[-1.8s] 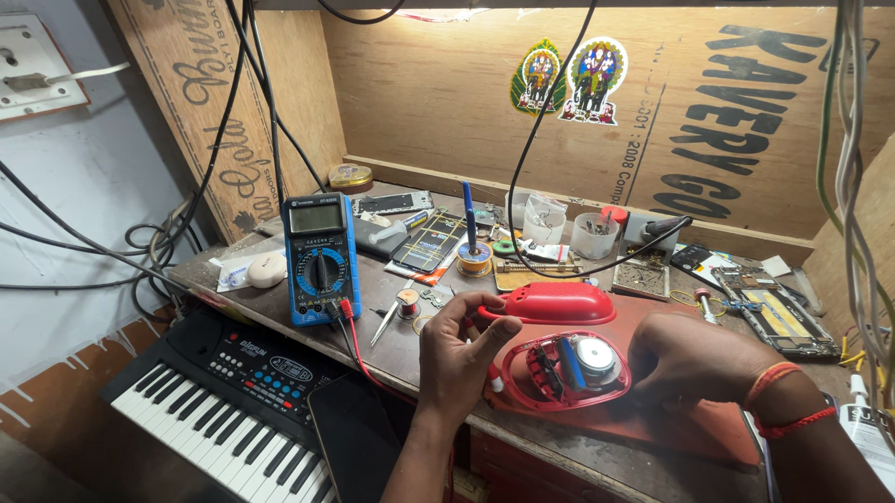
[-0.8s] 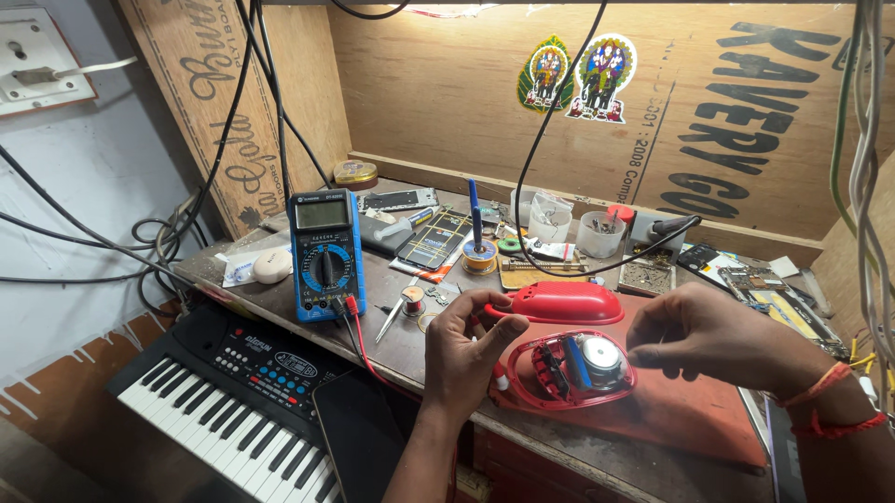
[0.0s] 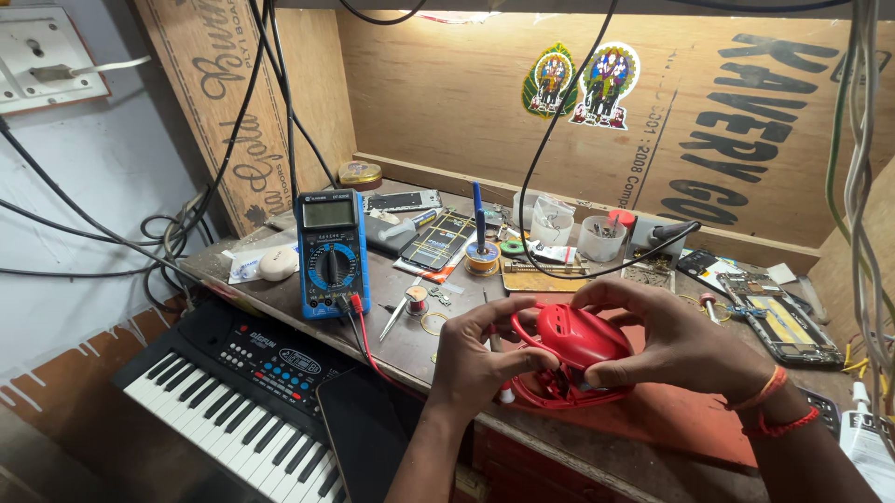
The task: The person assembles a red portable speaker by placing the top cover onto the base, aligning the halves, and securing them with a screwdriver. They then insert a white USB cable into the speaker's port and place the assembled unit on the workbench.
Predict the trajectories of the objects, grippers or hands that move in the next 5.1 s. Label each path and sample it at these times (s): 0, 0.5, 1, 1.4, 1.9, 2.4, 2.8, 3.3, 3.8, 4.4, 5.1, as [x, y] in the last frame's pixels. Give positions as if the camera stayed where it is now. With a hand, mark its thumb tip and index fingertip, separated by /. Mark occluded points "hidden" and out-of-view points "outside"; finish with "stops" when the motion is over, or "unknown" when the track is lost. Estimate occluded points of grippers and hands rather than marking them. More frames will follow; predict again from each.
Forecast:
red speaker top cover: [582, 337] [588, 354] [583, 359] [585, 358] [589, 358] [587, 361] [589, 367] [589, 358] stops
red and white screwdriver: [501, 372] [489, 367] [494, 359] [499, 360] [500, 361] [500, 363] [503, 365] [507, 362] [508, 365] [509, 368] [509, 388]
left hand: [555, 360]/[532, 300] [496, 292]/[512, 297] [520, 314]/[520, 298] [528, 323]/[523, 299] [531, 328]/[524, 303] [533, 330]/[528, 306] [536, 330]/[530, 307] [536, 327]/[528, 301] [531, 330]/[529, 307] [530, 323]/[526, 321] [543, 323]/[530, 331]
right hand: [589, 379]/[568, 314] [618, 397]/[570, 318] [610, 405]/[560, 319] [606, 402]/[564, 320] [608, 402]/[566, 318] [609, 403]/[567, 316] [630, 405]/[576, 330] [622, 395]/[570, 321] [599, 392]/[571, 325] [585, 394]/[565, 329] [582, 390]/[558, 327]

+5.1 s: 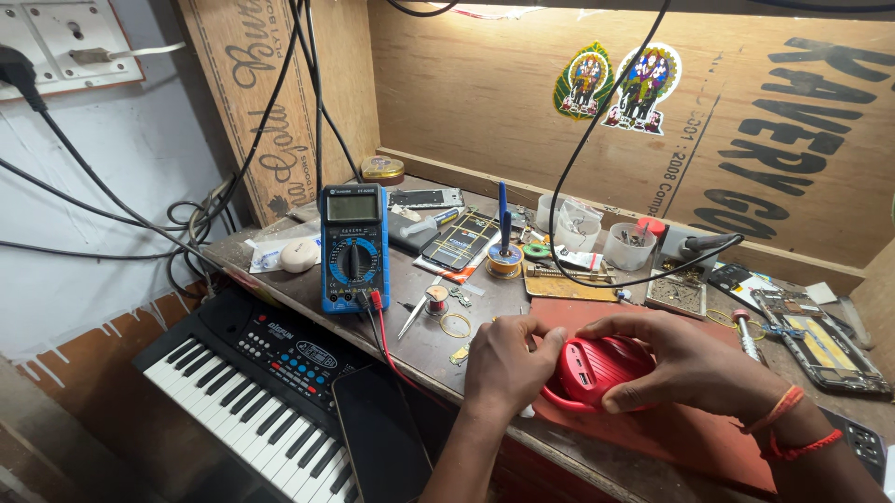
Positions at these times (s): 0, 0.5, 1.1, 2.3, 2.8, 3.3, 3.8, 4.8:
red speaker top cover: [607, 367] [606, 366] [614, 372] [608, 345] [614, 325] [625, 329] [615, 345] [604, 339]
red speaker base with loop handle: [597, 391] [598, 392] [606, 396] [601, 360] [607, 338] [618, 346] [610, 359] [601, 353]
red and white screwdriver: [524, 394] [523, 395] [523, 395] hidden hidden [517, 352] [527, 363] hidden
left hand: [563, 330]/[549, 337] [563, 332]/[555, 338] [568, 325]/[557, 334] [583, 374]/[570, 336] [590, 379]/[574, 318] [587, 372]/[549, 275] [582, 375]/[584, 330] [577, 351]/[570, 319]
right hand: [601, 401]/[578, 335] [600, 387]/[580, 330] [609, 381]/[596, 350] [618, 387]/[617, 340] [627, 369]/[618, 322] [646, 327]/[616, 307] [631, 322]/[631, 372] [617, 380]/[602, 332]

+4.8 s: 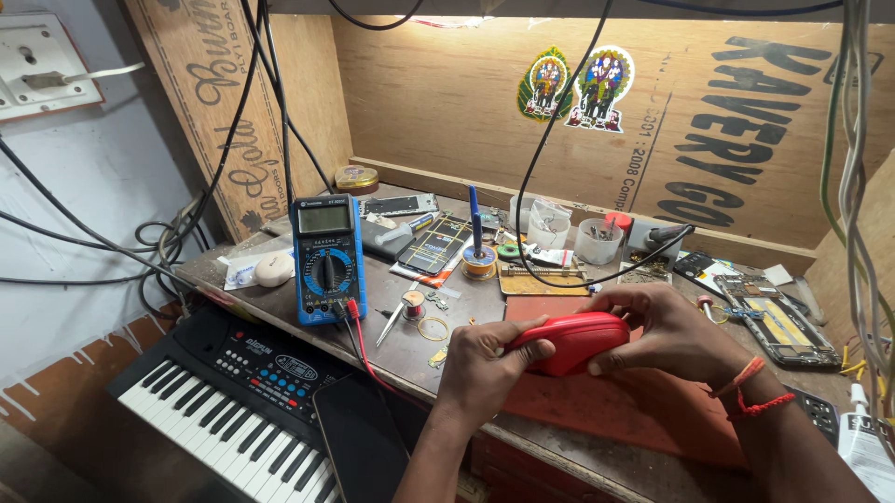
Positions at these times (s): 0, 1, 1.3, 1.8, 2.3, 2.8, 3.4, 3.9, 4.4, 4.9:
red speaker top cover: [580, 333] [575, 327] [564, 324] [564, 325] [555, 322] [559, 325] [554, 325] [558, 316] hidden hidden
red speaker base with loop handle: [578, 347] [582, 333] [572, 332] [570, 337] [561, 333] [562, 336] [559, 334] [562, 330] [557, 330] [557, 339]
left hand: [554, 346]/[547, 315] [556, 333]/[531, 345] [563, 351]/[547, 310] [566, 349]/[552, 306] [572, 357]/[548, 299] [575, 355]/[552, 300] [566, 359]/[546, 306] [572, 372]/[552, 318] [567, 362]/[549, 322] [558, 345]/[540, 324]
right hand: [595, 372]/[578, 326] [604, 340]/[575, 308] [593, 341]/[569, 312] [582, 336]/[566, 288] [581, 338]/[572, 294] [579, 354]/[561, 302] [568, 348]/[556, 311] [579, 351]/[562, 288] [571, 354]/[557, 325] [566, 348]/[559, 315]

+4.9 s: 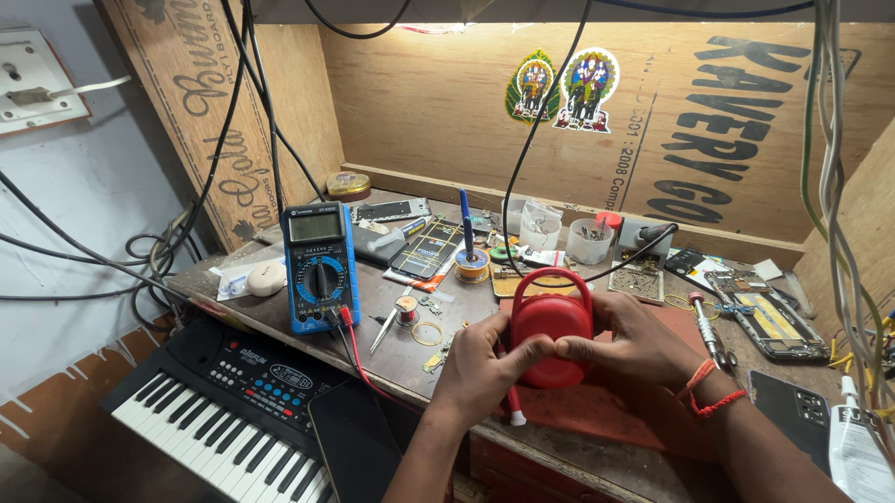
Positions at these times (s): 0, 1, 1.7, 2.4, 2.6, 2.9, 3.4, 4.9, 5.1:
red speaker base with loop handle: [551, 340] [557, 362] [554, 358] [554, 357] [553, 357] [549, 361] [549, 361] [565, 369] [566, 366]
red and white screwdriver: [509, 386] [506, 380] [504, 378] [503, 377] [502, 375] [510, 371] [517, 345] [627, 298] [627, 299]
left hand: [552, 345]/[534, 325] [531, 322]/[515, 301] [530, 326]/[508, 305] [531, 323]/[513, 303] [527, 326]/[504, 299] [515, 316]/[496, 292] [491, 307]/[488, 282] [608, 434]/[541, 319] [613, 436]/[542, 318]
right hand: [560, 349]/[553, 316] [565, 347]/[552, 328] [567, 371]/[552, 298] [543, 370]/[526, 308] [540, 371]/[527, 315] [532, 357]/[530, 313] [526, 355]/[509, 321] [629, 297]/[653, 239] [623, 298]/[647, 243]

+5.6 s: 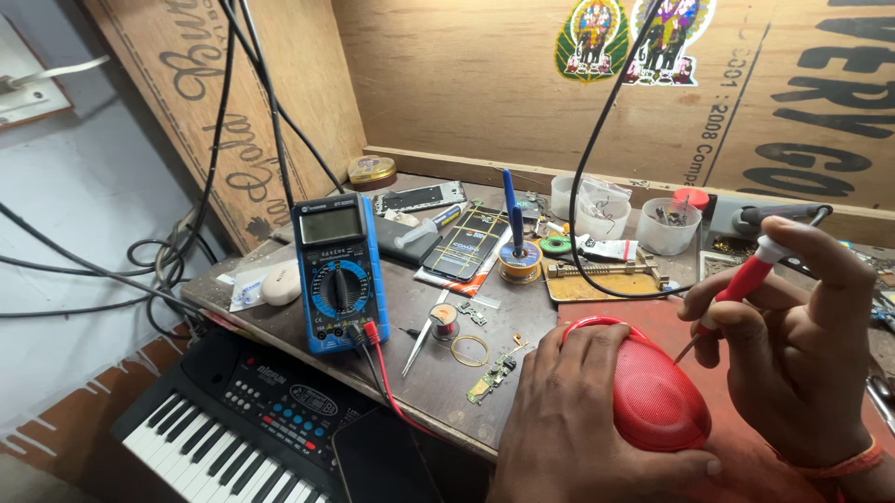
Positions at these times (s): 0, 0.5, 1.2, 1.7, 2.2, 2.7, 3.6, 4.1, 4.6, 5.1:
red and white screwdriver: [736, 289] [703, 308] [720, 296] [715, 299] [696, 306] [692, 306] [696, 304] stops
left hand: [712, 472]/[614, 325] [705, 473]/[615, 329] [703, 471]/[611, 328] [703, 462]/[612, 328] [697, 455]/[610, 327] [701, 456]/[611, 328] stops
right hand: [725, 302]/[774, 233] [707, 314]/[724, 244] [723, 305]/[756, 239] [724, 302]/[754, 238] [698, 311]/[728, 248] [695, 312]/[721, 251] [699, 306]/[726, 248] stops

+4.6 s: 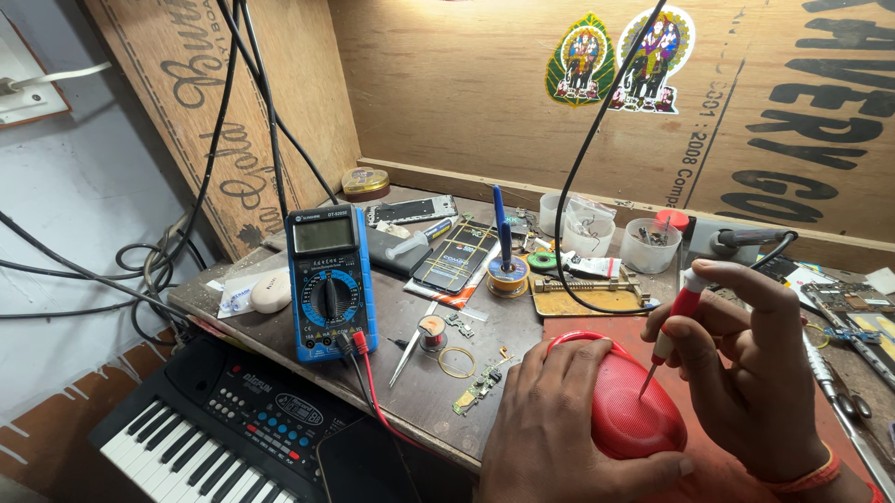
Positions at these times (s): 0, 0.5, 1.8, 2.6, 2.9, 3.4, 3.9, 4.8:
red speaker base with loop handle: [626, 401] [627, 402] [627, 402] [625, 402] [625, 401] [626, 402] [627, 403] [620, 384]
red and white screwdriver: [677, 320] [677, 321] [667, 328] [676, 313] [675, 312] [677, 315] [682, 315] [700, 296]
left hand: [682, 468]/[594, 343] [682, 471]/[594, 343] [682, 469]/[594, 342] [678, 470]/[593, 342] [680, 471]/[595, 345] [682, 472]/[594, 343] [680, 469]/[593, 343] [674, 437]/[591, 324]
right hand: [676, 325]/[704, 269] [676, 325]/[705, 269] [676, 346]/[698, 281] [664, 316]/[696, 259] [663, 320]/[697, 258] [666, 324]/[706, 264] [668, 319]/[713, 256] [693, 303]/[728, 249]

